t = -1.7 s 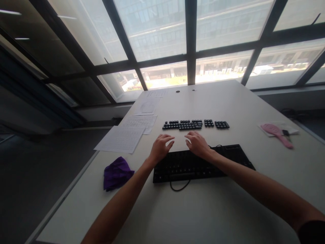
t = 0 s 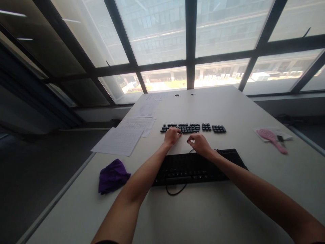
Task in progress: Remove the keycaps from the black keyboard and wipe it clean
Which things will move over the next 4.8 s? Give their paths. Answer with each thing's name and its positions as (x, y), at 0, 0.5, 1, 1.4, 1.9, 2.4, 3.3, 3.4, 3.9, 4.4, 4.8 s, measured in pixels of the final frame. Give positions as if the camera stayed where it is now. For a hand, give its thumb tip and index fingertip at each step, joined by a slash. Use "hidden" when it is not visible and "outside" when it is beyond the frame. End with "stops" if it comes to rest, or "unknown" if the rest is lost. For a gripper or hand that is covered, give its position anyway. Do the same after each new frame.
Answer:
black keycap: (181, 134) (178, 165) (179, 169) (181, 170) hidden hidden hidden hidden hidden hidden hidden
black keycap: (188, 142) (184, 166) (183, 169) (184, 170) hidden hidden hidden hidden hidden hidden hidden
black keycap: hidden hidden hidden hidden (184, 132) (184, 132) (184, 144) (185, 154) (188, 168) stops
black keycap: hidden hidden hidden hidden (186, 132) (186, 132) (188, 143) (189, 153) (192, 167) stops
left hand: (181, 134)/(182, 133) (178, 166)/(180, 165) (179, 170)/(183, 170) (180, 173)/(184, 170) (180, 178)/(183, 170) (181, 136)/(182, 132) (184, 145)/(184, 144) (185, 155)/(186, 154) (188, 169)/(190, 169) stops
right hand: (189, 141)/(188, 142) (186, 167)/(185, 168) (186, 169)/(184, 171) (186, 171)/(185, 175) (186, 173)/(185, 176) (189, 134)/(188, 133) (188, 143)/(188, 144) (190, 153)/(189, 154) (193, 168)/(192, 170) (193, 168)/(192, 173) (194, 169)/(193, 173)

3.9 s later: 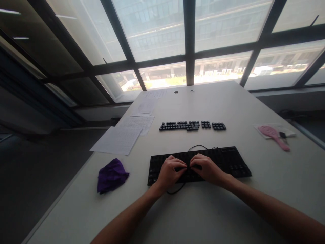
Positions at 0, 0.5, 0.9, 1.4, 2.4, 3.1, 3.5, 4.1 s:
black keycap: hidden hidden (188, 130) (188, 130) (189, 134) (196, 166) stops
black keycap: hidden hidden (190, 130) (190, 130) (191, 133) (200, 166) stops
left hand: (187, 168)/(188, 168) (187, 168)/(189, 169) (186, 171)/(190, 170) (184, 160)/(188, 157) (189, 134)/(190, 134) (196, 168)/(197, 167) stops
right hand: (192, 167)/(191, 170) (191, 167)/(191, 172) (192, 169)/(191, 172) (193, 158)/(192, 159) (192, 133)/(191, 135) (200, 166)/(199, 168) (200, 166)/(199, 169) (201, 168)/(200, 172)

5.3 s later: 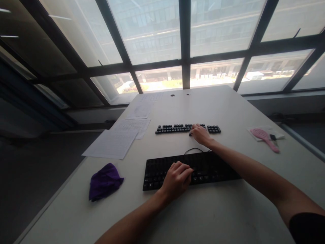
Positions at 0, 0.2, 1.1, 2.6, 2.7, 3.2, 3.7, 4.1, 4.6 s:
wide black keycap: (192, 134) (192, 136) (203, 168) (207, 169) hidden hidden hidden hidden hidden
left hand: (190, 174)/(194, 172) (191, 174)/(194, 172) (193, 175)/(198, 170) (198, 178)/(201, 167) (198, 178)/(201, 167) (198, 178)/(201, 166) (198, 175)/(201, 166) (208, 137)/(209, 135) (211, 133)/(212, 134)
right hand: (192, 133)/(192, 136) (193, 134)/(192, 138) (203, 167)/(201, 170) (212, 169)/(202, 169) (212, 169)/(202, 169) (212, 169)/(203, 169) (213, 168)/(205, 167) (221, 132)/(217, 132) (214, 132)/(213, 135)

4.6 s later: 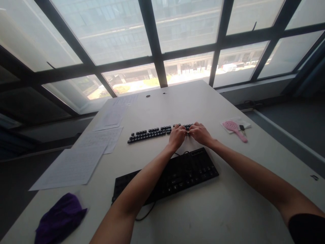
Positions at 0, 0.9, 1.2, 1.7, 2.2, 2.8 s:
black keycap: (186, 132) (199, 168) stops
black keycap: (189, 132) (203, 166) stops
left hand: (187, 134)/(188, 135) (201, 169)/(202, 167) (201, 168)/(202, 167) (202, 168)/(203, 169) (201, 169)/(203, 172) (198, 166)/(200, 166)
right hand: (189, 133)/(189, 136) (205, 167)/(204, 170) (204, 166)/(203, 170) (205, 166)/(202, 171) (207, 169)/(205, 174) (207, 170)/(205, 174)

